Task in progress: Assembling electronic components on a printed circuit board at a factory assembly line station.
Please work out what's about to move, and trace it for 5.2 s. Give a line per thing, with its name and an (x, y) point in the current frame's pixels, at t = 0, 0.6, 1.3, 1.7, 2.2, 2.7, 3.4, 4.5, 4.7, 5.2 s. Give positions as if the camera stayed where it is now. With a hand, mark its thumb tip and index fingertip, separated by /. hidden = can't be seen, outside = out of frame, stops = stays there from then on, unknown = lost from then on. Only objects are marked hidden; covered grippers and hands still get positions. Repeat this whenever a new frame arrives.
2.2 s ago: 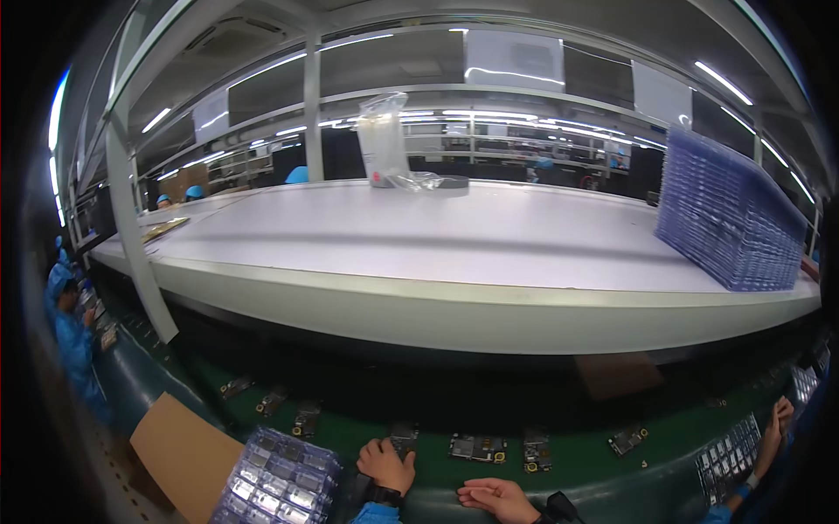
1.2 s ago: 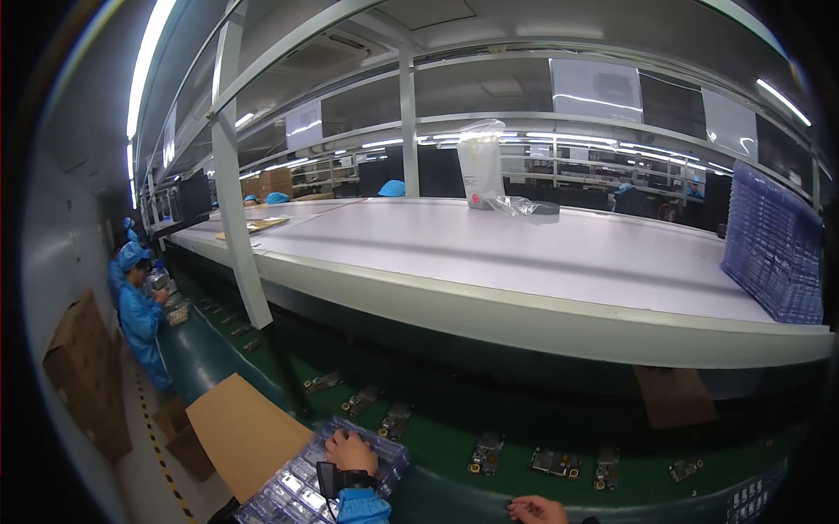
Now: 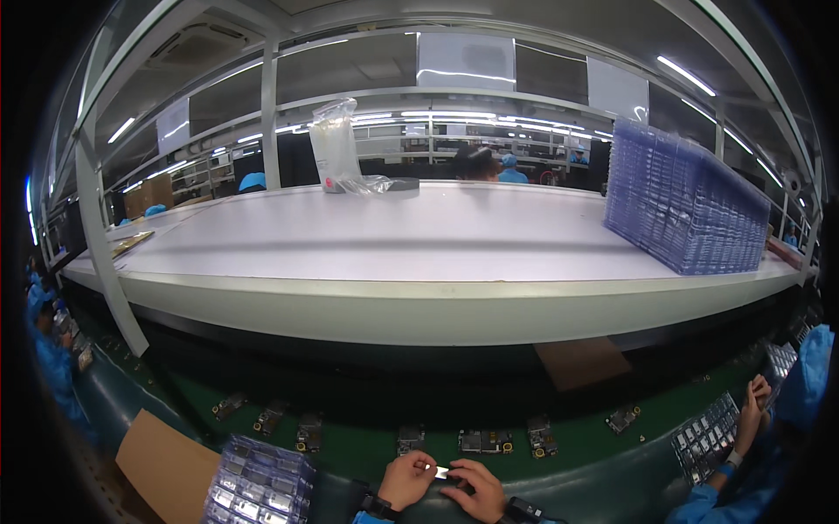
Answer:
small metal shield cover: (442, 472) (443, 464) (444, 454) (438, 452) (432, 449) (425, 447) (425, 447) (415, 442) (416, 443) (436, 450)
left hand: (435, 469)/(432, 465) (433, 463)/(432, 458) (437, 455)/(431, 450) (434, 461)/(431, 456) (451, 468)/(447, 461) (418, 449)/(412, 446) (417, 449)/(413, 447) (408, 444)/(402, 441) (410, 446)/(406, 444) (429, 451)/(426, 449)
right hand: (448, 489)/(452, 474) outside/(413, 511) outside/(426, 518) outside/(411, 513) outside/(422, 512) outside/(413, 518) outside outside outside outside/(420, 521)

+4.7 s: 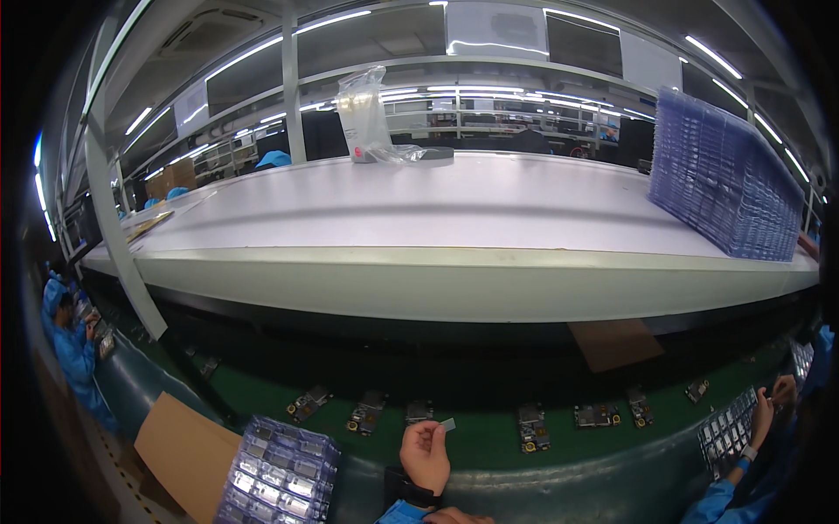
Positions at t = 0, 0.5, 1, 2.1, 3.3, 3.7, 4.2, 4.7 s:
circuit board with yellow ring: (367, 413) (367, 413) (367, 413) hidden (518, 479) (515, 478) stops
small metal shield cover: (447, 424) (467, 432) (475, 462) hidden (531, 471) (528, 470) stops
left hand: (441, 427)/(436, 425) (460, 434)/(457, 430) (467, 454)/(468, 450) (379, 406)/(386, 402) (485, 476)/(500, 463) (493, 477)/(499, 465) (496, 485)/(493, 473) (495, 485)/(492, 473)
right hand: outside (446, 515)/(447, 509) (480, 468)/(480, 459) (486, 452)/(488, 446) (523, 496)/(531, 486) (519, 496)/(525, 486) stops

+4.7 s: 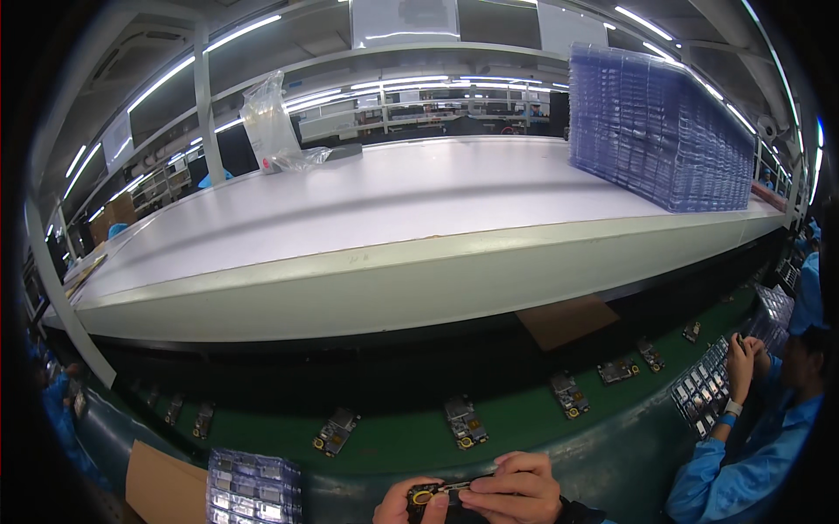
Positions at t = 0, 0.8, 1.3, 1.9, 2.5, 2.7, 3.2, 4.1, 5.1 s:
circuit board with yellow ring: (440, 499) (454, 486) (441, 472) (431, 437) stops
circuit board with yellow ring: (336, 431) (336, 431) (367, 432) (371, 434) (357, 434) (361, 431) (359, 437) (341, 441) (369, 477)
small metal shield cover: (458, 486) (463, 478) (441, 481) (422, 441) (422, 441) (422, 441) (422, 441) (422, 441) hidden
left hand: (444, 495)/(439, 482) (446, 481)/(439, 468) (364, 440)/(338, 430) (381, 441)/(358, 432) (365, 429)/(347, 419) (372, 425)/(353, 416) (383, 423)/(363, 414) (374, 425)/(357, 417) (408, 452)/(402, 431)
right hand: (472, 505)/(471, 497) (465, 487)/(471, 475) (444, 466)/(448, 473) (428, 499)/(422, 495) (424, 492)/(420, 487) (366, 488)/(362, 478) (256, 512)/(248, 493) (250, 514)/(241, 493) (445, 460)/(440, 450)

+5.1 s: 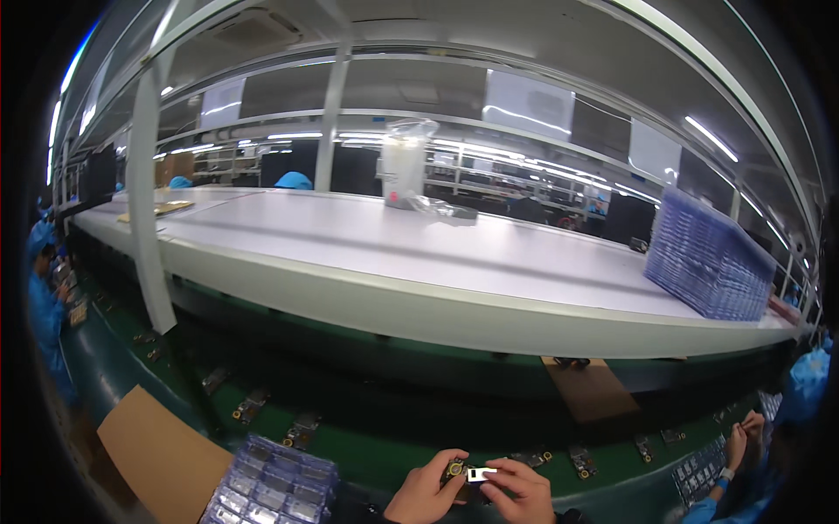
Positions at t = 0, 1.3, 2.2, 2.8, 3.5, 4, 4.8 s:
circuit board with yellow ring: (465, 477) (486, 503) (486, 505) (484, 506) (498, 498) (495, 500) (488, 506)
small metal shield cover: (481, 474) (499, 493) (497, 496) (494, 498) (504, 493) (501, 495) (494, 497)
left hand: (462, 474)/(461, 456) (479, 510)/(481, 480) (481, 505)/(479, 489) (476, 504)/(474, 488) (490, 503)/(487, 490) (486, 502)/(481, 490) (478, 498)/(477, 485)
right hand: (497, 483)/(496, 474) (507, 515)/(513, 505) (505, 517)/(513, 507) (503, 514)/(513, 502) (518, 501)/(531, 492) (517, 500)/(528, 493) (510, 502)/(507, 492)

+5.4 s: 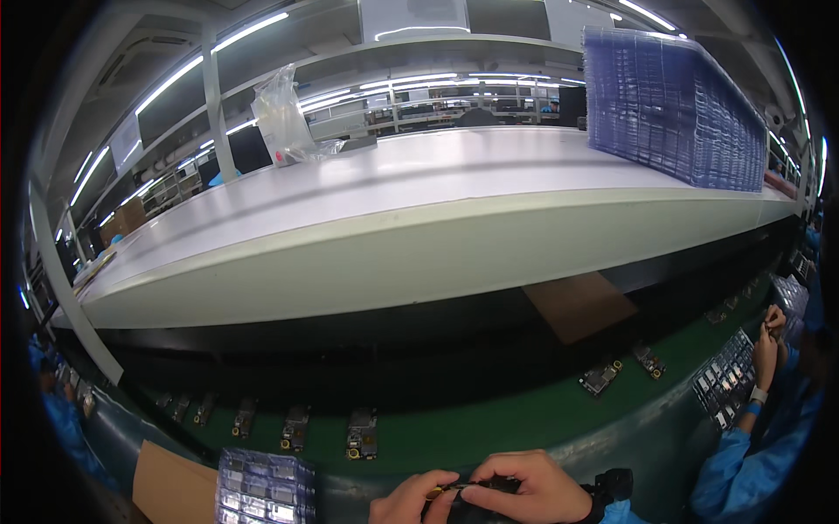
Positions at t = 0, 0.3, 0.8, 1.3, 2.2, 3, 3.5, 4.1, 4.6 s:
circuit board with yellow ring: (461, 496) outside hidden outside (487, 426) (375, 503) (495, 427) (482, 496) (482, 496)
circuit board with yellow ring: (295, 427) (295, 427) (295, 427) (295, 427) (336, 423) (353, 403) (375, 423) (385, 423) (392, 422)
small metal shield cover: (462, 491) (465, 496) (467, 501) (461, 490) (481, 408) (419, 448) hidden hidden hidden
left hand: (451, 492)/(450, 476) (450, 501)/(449, 484) (446, 504)/(445, 476) (445, 492)/(440, 456) (368, 439)/(355, 428) (350, 419)/(327, 410) (360, 426)/(338, 415) (378, 423)/(376, 414) (393, 439)/(384, 425)
right hand: (472, 494)/(479, 493) (475, 505)/(483, 494) (474, 509)/(477, 500) (477, 488)/(476, 493) (490, 415)/(485, 418) (436, 446)/(435, 450) (516, 400)/(510, 402) (457, 448)/(459, 442) (464, 434)/(464, 431)

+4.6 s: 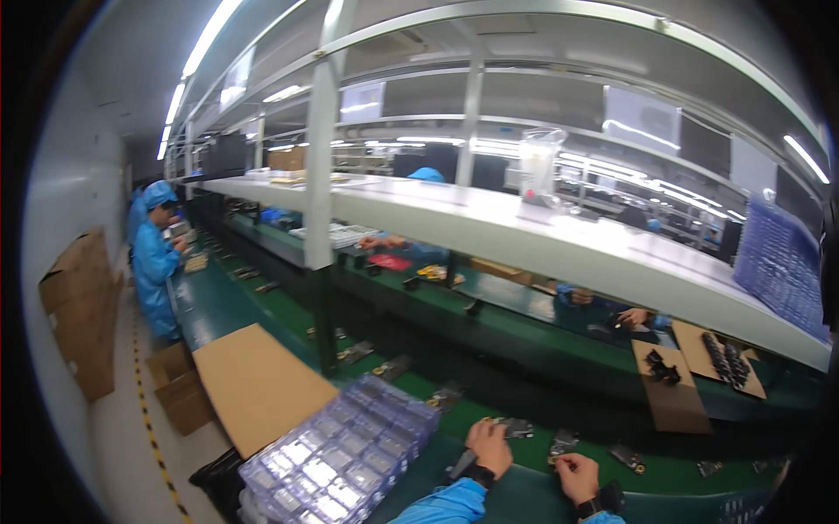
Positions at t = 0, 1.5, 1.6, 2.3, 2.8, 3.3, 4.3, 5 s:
circuit board with yellow ring: (513, 427) (529, 435) (530, 436) (539, 439) (552, 444) (552, 449) (532, 513) outside
small metal shield cover: hidden hidden hidden hidden (539, 484) (553, 516) (548, 515) outside
left hand: (502, 442)/(504, 427) (522, 455)/(522, 440) (522, 454)/(521, 439) (522, 458)/(521, 441) (526, 461)/(526, 444) (536, 457)/(526, 438) (513, 504)/(518, 498) (521, 523)/(529, 519)
right hand: (558, 462)/(558, 460) (386, 412)/(391, 400) (378, 403)/(383, 390) (365, 403)/(370, 397) (548, 492)/(548, 485) outside/(556, 520) outside/(555, 522) outside

